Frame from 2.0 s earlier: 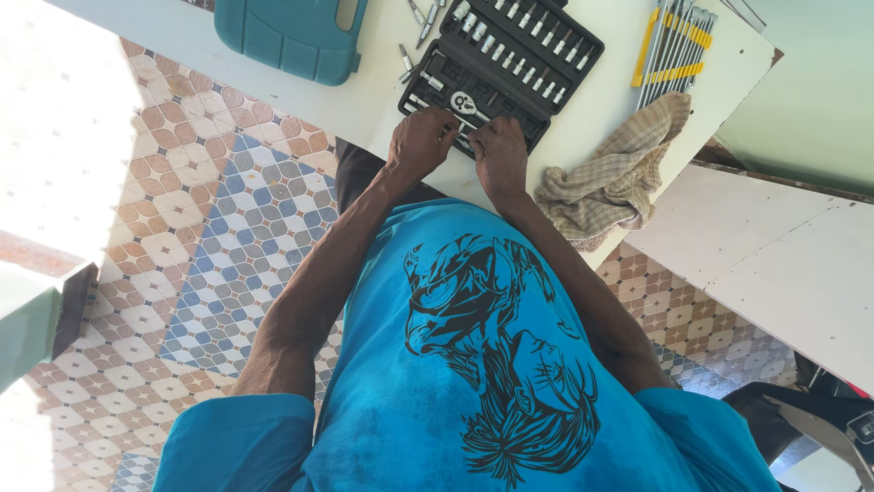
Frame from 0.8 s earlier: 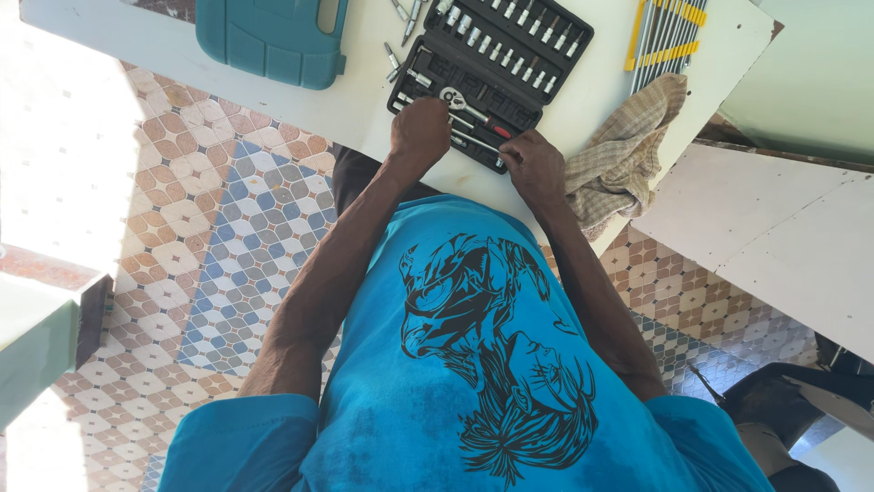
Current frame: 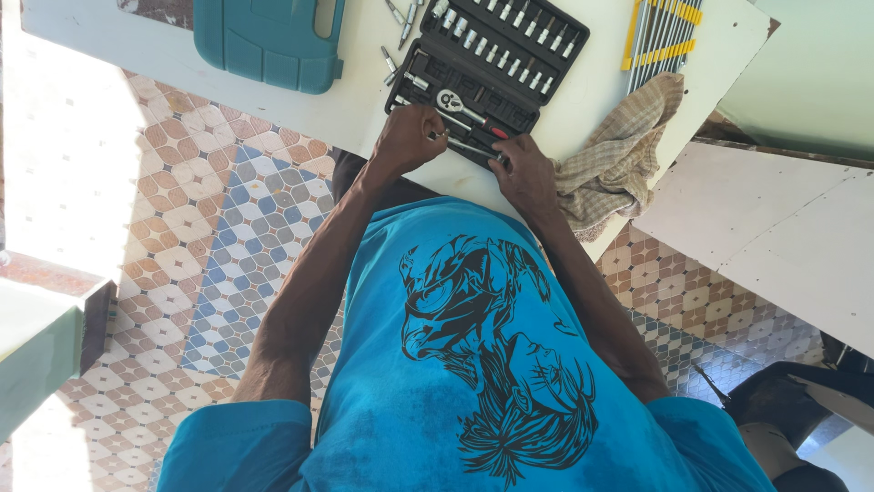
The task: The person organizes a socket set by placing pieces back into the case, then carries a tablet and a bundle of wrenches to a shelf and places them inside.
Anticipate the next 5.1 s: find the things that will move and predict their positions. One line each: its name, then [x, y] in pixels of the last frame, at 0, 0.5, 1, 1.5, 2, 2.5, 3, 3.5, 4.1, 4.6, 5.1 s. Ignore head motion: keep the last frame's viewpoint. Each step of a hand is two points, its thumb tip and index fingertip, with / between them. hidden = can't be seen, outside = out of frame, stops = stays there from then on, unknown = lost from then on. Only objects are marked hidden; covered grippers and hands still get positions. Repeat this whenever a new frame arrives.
sliding T-bar handle: [472, 149] [466, 165] [458, 132] stops
left hand: [440, 138]/[436, 135] [426, 172]/[430, 176] [441, 148]/[442, 117] [437, 129]/[431, 134] [437, 129]/[435, 131] [425, 130]/[429, 134] [435, 129]/[435, 134] [441, 136]/[433, 140] [442, 129]/[439, 133] [441, 128]/[437, 133] [392, 126]/[408, 109]
right hand: [493, 162]/[497, 148] [464, 168]/[459, 181] [475, 141]/[481, 145] [486, 149]/[482, 139] [476, 150]/[481, 142] [485, 161]/[483, 137] [481, 146]/[483, 143] [480, 151]/[483, 145] [482, 151]/[484, 144] [474, 153]/[480, 151] [547, 146]/[553, 138]

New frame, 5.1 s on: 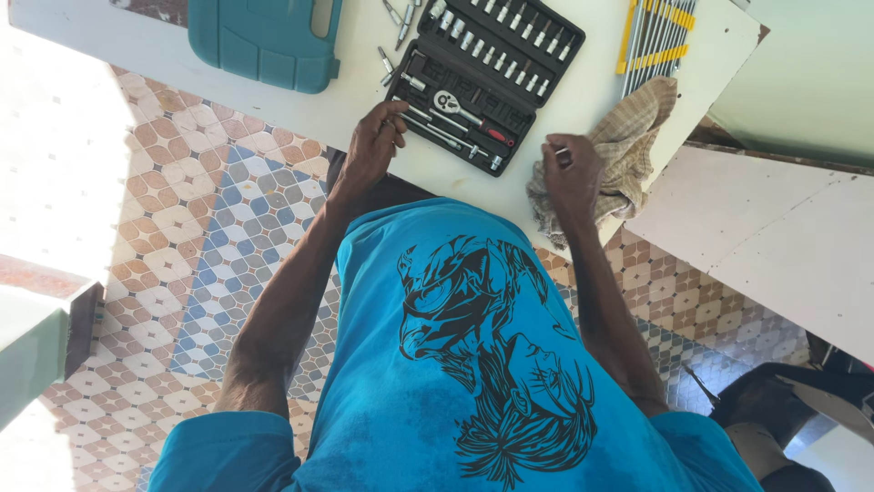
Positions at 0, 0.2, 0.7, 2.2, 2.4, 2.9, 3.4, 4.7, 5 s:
short chrome extension bar: [561, 152] [524, 164] hidden [512, 135] [511, 126] [519, 124] [459, 106] [484, 65] [450, 70]
small chrome bit socket: hidden hidden hidden hidden hidden hidden hidden [362, 36] [389, 61]
left hand: [390, 126]/[405, 108] [402, 138]/[420, 118] [462, 179]/[474, 165] [394, 158]/[400, 141] [393, 148]/[400, 130] [391, 138]/[397, 122] [400, 95]/[405, 82] [362, 40]/[365, 33] [392, 58]/[390, 50]
right hand: [545, 147]/[550, 139] [510, 160]/[512, 153] [468, 196]/[463, 188] [515, 143]/[522, 143] [518, 133]/[524, 131] [530, 131]/[534, 124] [479, 98]/[467, 103] [490, 79]/[493, 69] [453, 77]/[459, 69]

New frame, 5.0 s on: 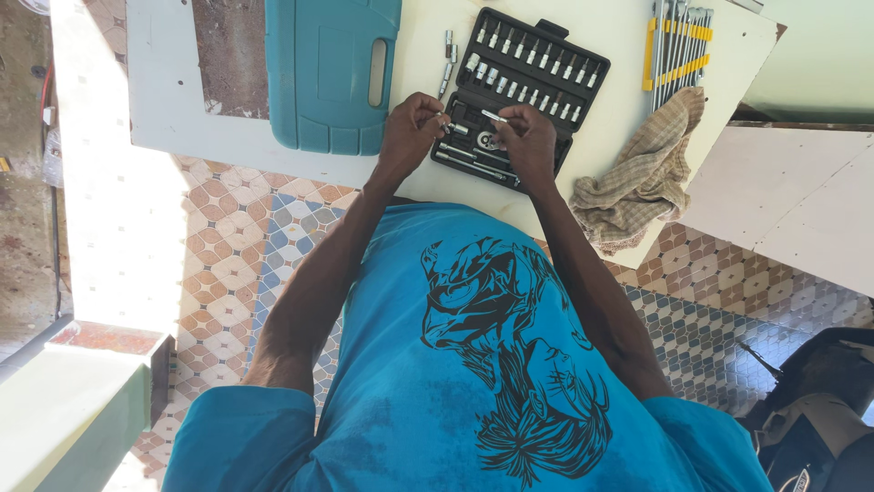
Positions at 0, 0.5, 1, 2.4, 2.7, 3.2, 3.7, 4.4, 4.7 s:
short chrome extension bar: [494, 116] [482, 112] [479, 113] [518, 123] [477, 128] [427, 145] [426, 143] [428, 149] [436, 146]
large chrome socket: [472, 63] [472, 63] [472, 63] [472, 63] [472, 63] [473, 62] [494, 84] [474, 110] [476, 113]
small chrome bit socket: [442, 120] [431, 129] [433, 128] [460, 108] hidden hidden hidden hidden hidden
left hand: [446, 117]/[441, 110] [436, 132]/[432, 124] [438, 128]/[435, 121] [453, 96]/[466, 94] [465, 116]/[464, 136] [421, 129]/[429, 143] [417, 129]/[427, 140] [420, 135]/[429, 146] [430, 134]/[434, 144]
right hand: [498, 122]/[501, 114] [485, 123]/[493, 105] [485, 120]/[489, 114] [522, 137]/[528, 136] [485, 140]/[490, 137] [470, 70]/[484, 50] [494, 92]/[499, 72] [477, 113]/[478, 111] [485, 110]/[486, 103]

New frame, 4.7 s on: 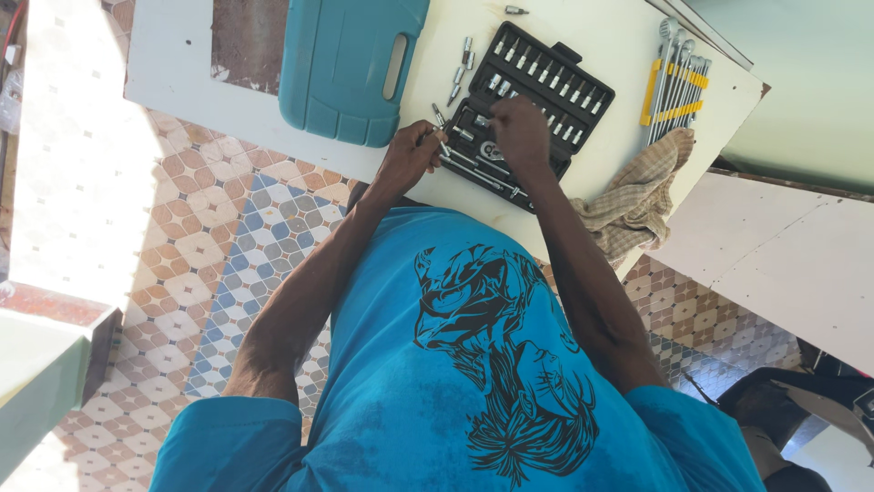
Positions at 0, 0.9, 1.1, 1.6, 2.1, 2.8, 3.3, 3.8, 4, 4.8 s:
short chrome extension bar: [444, 148] [424, 147] [418, 136] [446, 129] [490, 83] [505, 57] [519, 94] [528, 126] [527, 125] [526, 134]
small chrome bit socket: hidden hidden hidden hidden hidden hidden [470, 70] [489, 65] [483, 75] [485, 78]
left hand: [441, 135]/[442, 146] [422, 135]/[423, 143] [423, 142]/[423, 144] [436, 134]/[447, 134] [431, 126]/[444, 124] [442, 116]/[457, 110] [476, 76]/[485, 69] [484, 70]/[487, 57] [484, 81]/[480, 71] [483, 90]/[483, 76]
right hand: [495, 121]/[497, 114] [467, 129]/[468, 116] [462, 111]/[462, 97] [446, 142]/[448, 127] [502, 77]/[499, 73] [505, 73]/[503, 67] [515, 104]/[516, 102] [523, 135]/[523, 131] [523, 135]/[523, 131] [521, 143]/[523, 139]

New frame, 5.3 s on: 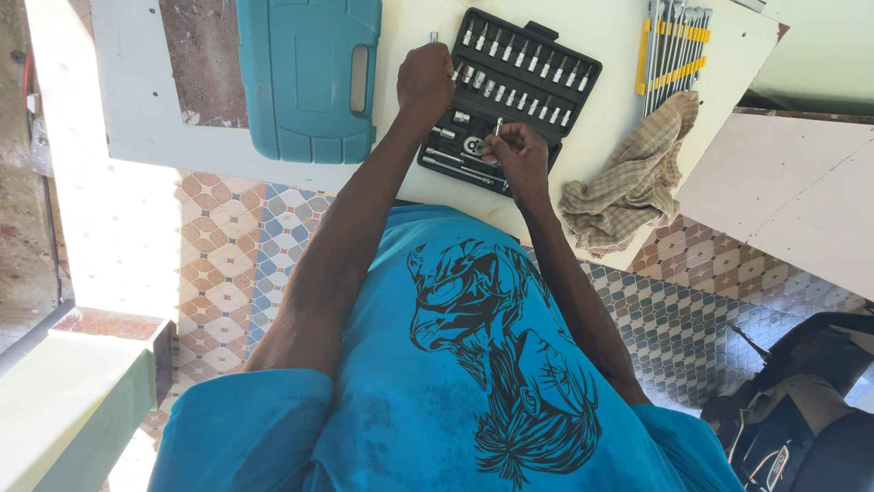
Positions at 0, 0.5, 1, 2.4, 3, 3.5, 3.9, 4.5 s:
short chrome extension bar: [498, 127] [495, 133] [496, 135] [531, 163] [543, 155] [513, 146] [561, 126] [561, 134]
slim chrome bit adapter: hidden hidden hidden [441, 73] [441, 67] [430, 120] [440, 128] [454, 139]
left hand: [443, 79]/[447, 74] [443, 77]/[446, 70] [445, 88]/[439, 75] [444, 82]/[425, 75] [436, 81]/[430, 73] [437, 120]/[431, 113] [465, 143]/[470, 123] [451, 144]/[451, 126]
right hand: [495, 139]/[497, 134] [491, 144]/[493, 141] [491, 148]/[495, 144] [533, 171]/[530, 151] [546, 165]/[548, 146] [519, 148]/[519, 135] [558, 129]/[566, 107] [561, 144]/[563, 133]

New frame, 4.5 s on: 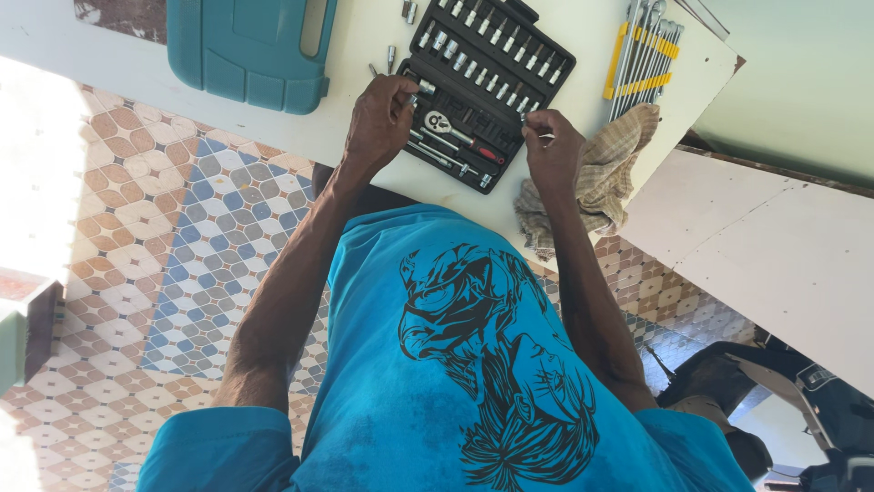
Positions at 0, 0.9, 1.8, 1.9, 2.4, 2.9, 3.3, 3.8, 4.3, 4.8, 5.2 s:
short chrome extension bar: [526, 119] [525, 133] [496, 135] [497, 134] [497, 134] [492, 140] [493, 134] [446, 106] [431, 103] [424, 100] [433, 105]
slim chrome bit adapter: [412, 100] [419, 102] [423, 101] [424, 101] [426, 105] [413, 99] [404, 95] [385, 93] [375, 94] [380, 97] hidden
left hand: [409, 107]/[411, 86] [417, 110]/[419, 90] [419, 108]/[422, 90] [421, 107]/[425, 89] [423, 114]/[427, 95] [412, 107]/[413, 87] [403, 101]/[404, 81] [384, 98]/[383, 79] [374, 101]/[373, 81] [378, 107]/[378, 86] [399, 125]/[421, 87]
right hand: [524, 130]/[528, 118] [529, 133]/[533, 124] [507, 138]/[508, 134] [508, 140]/[511, 136] [511, 148]/[510, 139] [500, 145]/[508, 141] [493, 141]/[500, 136] [448, 116]/[454, 111] [442, 114]/[443, 107] [440, 108]/[436, 100] [444, 116]/[436, 102]

